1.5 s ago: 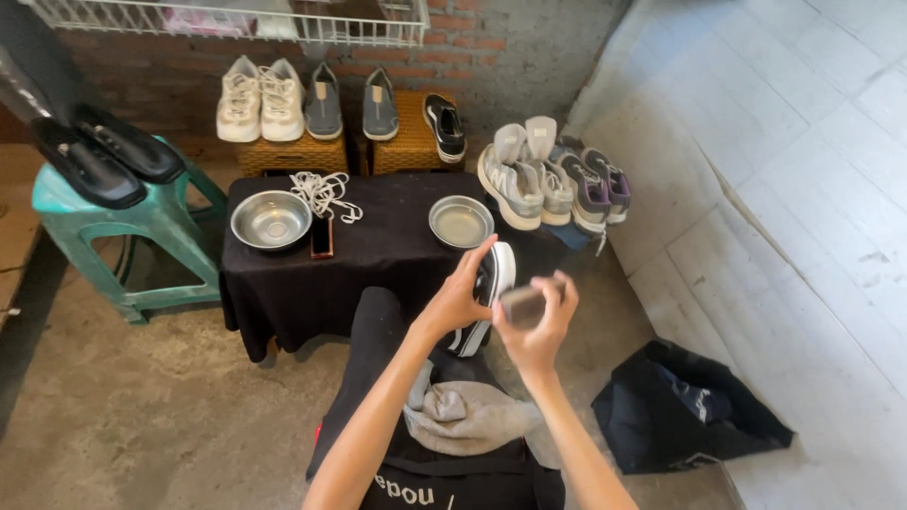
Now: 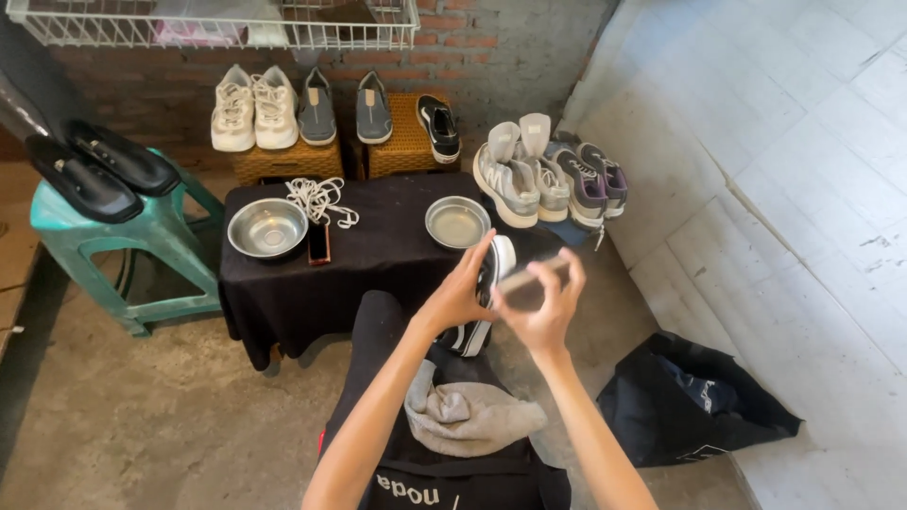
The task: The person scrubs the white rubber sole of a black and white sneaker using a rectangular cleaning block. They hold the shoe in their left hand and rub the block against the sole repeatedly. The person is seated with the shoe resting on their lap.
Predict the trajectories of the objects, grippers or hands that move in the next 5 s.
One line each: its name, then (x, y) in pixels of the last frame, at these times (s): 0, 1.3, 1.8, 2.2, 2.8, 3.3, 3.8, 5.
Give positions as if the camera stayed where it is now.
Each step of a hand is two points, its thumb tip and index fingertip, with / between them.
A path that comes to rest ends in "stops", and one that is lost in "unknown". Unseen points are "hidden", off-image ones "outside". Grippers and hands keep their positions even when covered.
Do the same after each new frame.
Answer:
rectangular brown cleaning block: (531, 278) (534, 275) (536, 270) (534, 277) (532, 253) (519, 246) (511, 276) (516, 235)
left hand: (499, 319)/(497, 224) (497, 321)/(493, 225) (503, 319)/(494, 223) (499, 319)/(496, 224) (506, 338)/(511, 247) (525, 338)/(507, 252) (505, 327)/(499, 251) (518, 331)/(508, 263)
right hand: (495, 289)/(534, 267) (497, 280)/(535, 261) (497, 272)/(537, 250) (497, 284)/(536, 263) (504, 264)/(519, 222) (496, 281)/(497, 233) (491, 316)/(485, 251) (501, 267)/(502, 224)

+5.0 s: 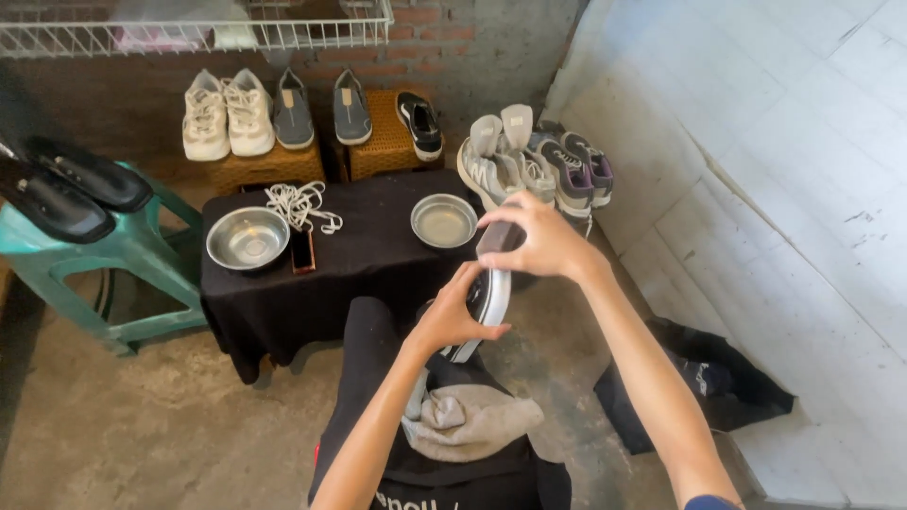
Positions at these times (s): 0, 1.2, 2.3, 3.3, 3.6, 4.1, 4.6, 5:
black and white sneaker: (483, 302) (475, 302) (471, 300) (471, 296) stops
rectangular brown cleaning block: (499, 238) (509, 245) (511, 245) (511, 283) (516, 254) (515, 262) (505, 279) (513, 267)
left hand: (507, 336)/(493, 266) (504, 330)/(490, 248) (501, 317)/(485, 236) (498, 304)/(479, 229) (501, 319)/(477, 227) (491, 316)/(467, 221) (488, 313)/(457, 216) (488, 317)/(458, 215)
right hand: (485, 272)/(484, 228) (490, 280)/(490, 223) (484, 275)/(501, 221) (478, 293)/(514, 266) (480, 261)/(519, 235) (479, 268)/(519, 246) (471, 286)/(508, 265) (477, 271)/(514, 250)

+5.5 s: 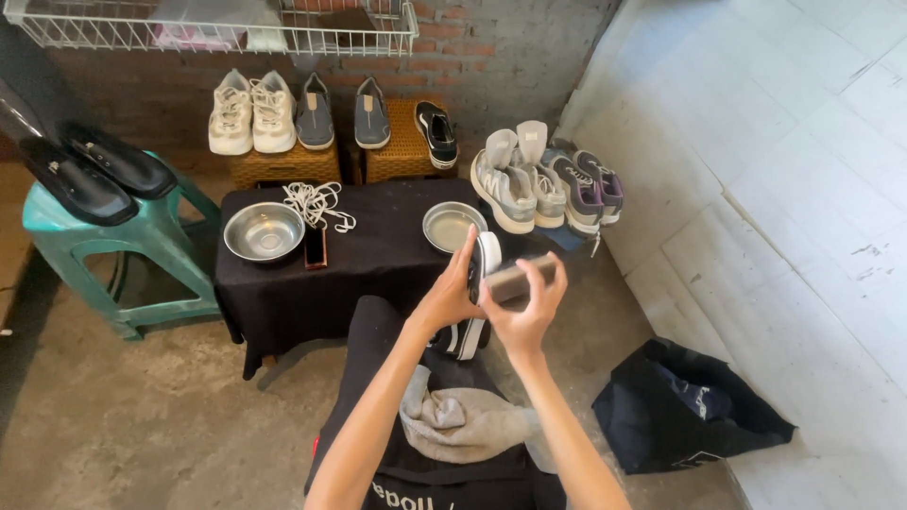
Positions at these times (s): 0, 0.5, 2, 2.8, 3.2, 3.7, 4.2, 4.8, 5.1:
rectangular brown cleaning block: (519, 279) (522, 275) (508, 297) (505, 281) (496, 294) (507, 253) (499, 294) (503, 301) (503, 302)
right hand: (483, 281)/(521, 263) (486, 279)/(523, 259) (475, 304)/(507, 282) (485, 307)/(502, 251) (488, 319)/(479, 275) (488, 283)/(513, 219) (487, 316)/(485, 271) (497, 327)/(488, 290) (492, 334)/(484, 289)

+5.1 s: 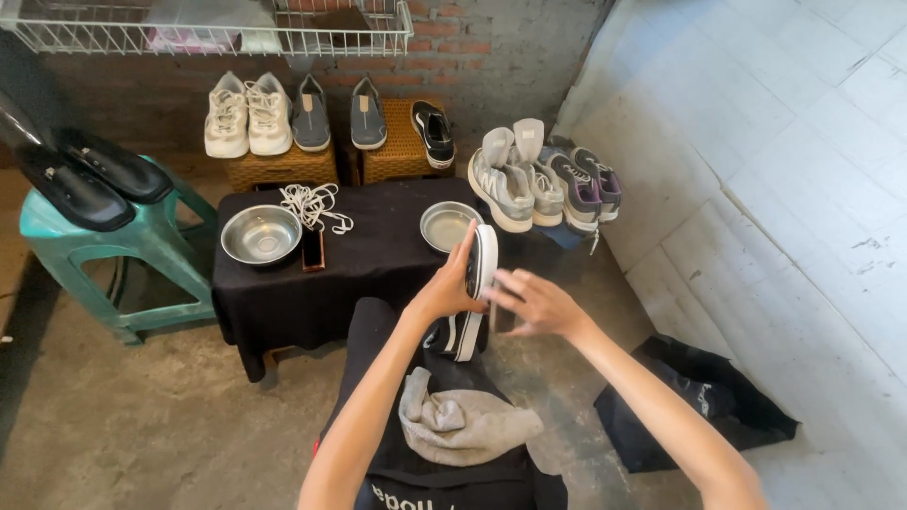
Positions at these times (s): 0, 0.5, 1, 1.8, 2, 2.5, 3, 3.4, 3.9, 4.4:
black and white sneaker: (475, 289) (482, 291) (478, 292) (485, 299) (481, 303) (477, 303) (491, 308) (490, 319) (490, 320) (483, 312)
rectangular brown cleaning block: (502, 303) (518, 272) (494, 314) (527, 270) (508, 302) (507, 291) (513, 254) (501, 277) (501, 277) (512, 272)
left hand: (491, 313)/(477, 216) (500, 320)/(487, 218) (488, 315)/(480, 220) (497, 337)/(494, 236) (497, 336)/(496, 237) (508, 328)/(485, 235) (515, 343)/(501, 268) (515, 349)/(502, 283) (518, 345)/(505, 283) (511, 339)/(493, 265)
right hand: (490, 336)/(482, 291) (497, 301)/(512, 243) (480, 345)/(477, 299) (504, 314)/(523, 230) (494, 337)/(487, 270) (484, 322)/(494, 253) (500, 280)/(500, 232) (497, 324)/(476, 266) (494, 325)/(475, 266) (503, 322)/(490, 260)

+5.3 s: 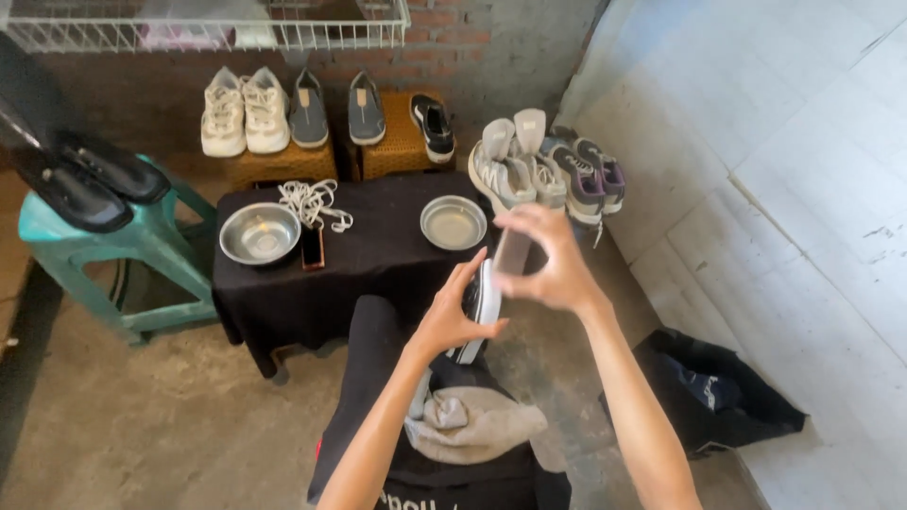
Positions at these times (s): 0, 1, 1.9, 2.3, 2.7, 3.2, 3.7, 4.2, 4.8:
black and white sneaker: (478, 307) (480, 300) (490, 310) (492, 313) (497, 314) (495, 317) stops
rectangular brown cleaning block: (513, 251) (514, 291) (528, 265) (512, 276) (509, 260) (508, 261) (510, 263) (508, 268) (511, 273)
left hand: (509, 328)/(486, 246) (512, 313)/(480, 231) (517, 342)/(491, 254) (516, 353)/(498, 266) (520, 356)/(489, 272) (519, 357)/(484, 270) stops
right hand: (492, 293)/(497, 221) (485, 313)/(520, 254) (513, 299)/(511, 238) (505, 315)/(487, 256) (493, 292)/(493, 248) (491, 286)/(493, 247) (493, 279)/(492, 247) (492, 289)/(487, 246) (500, 291)/(491, 251)

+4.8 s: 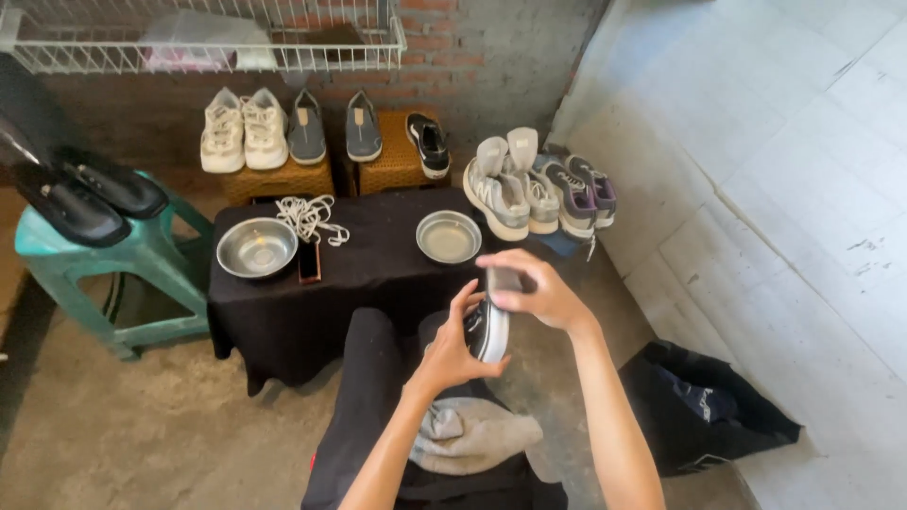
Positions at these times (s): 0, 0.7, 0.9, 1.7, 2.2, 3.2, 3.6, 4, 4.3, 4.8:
black and white sneaker: (485, 330) (482, 327) (482, 329) (483, 327) (477, 324) (483, 311) (489, 314) (494, 307) (487, 305) (484, 306)
rectangular brown cleaning block: (505, 283) (505, 273) (505, 277) (502, 276) (502, 291) (533, 284) (532, 272) (542, 304) (538, 283) (529, 295)
left hand: (507, 367)/(471, 280) (506, 364)/(470, 278) (506, 364)/(472, 276) (507, 363)/(471, 275) (502, 356)/(471, 269) (506, 340)/(481, 263) (516, 346)/(493, 263) (517, 341)/(498, 263) (511, 336)/(495, 255) (502, 334)/(492, 250)
right hand: (493, 301)/(484, 262) (488, 292)/(489, 251) (491, 310)/(487, 257) (488, 306)/(484, 254) (486, 332)/(477, 268) (494, 290)/(540, 264) (495, 279)/(537, 254) (503, 312)/(546, 289) (501, 292)/(543, 269) (491, 297)/(533, 273)

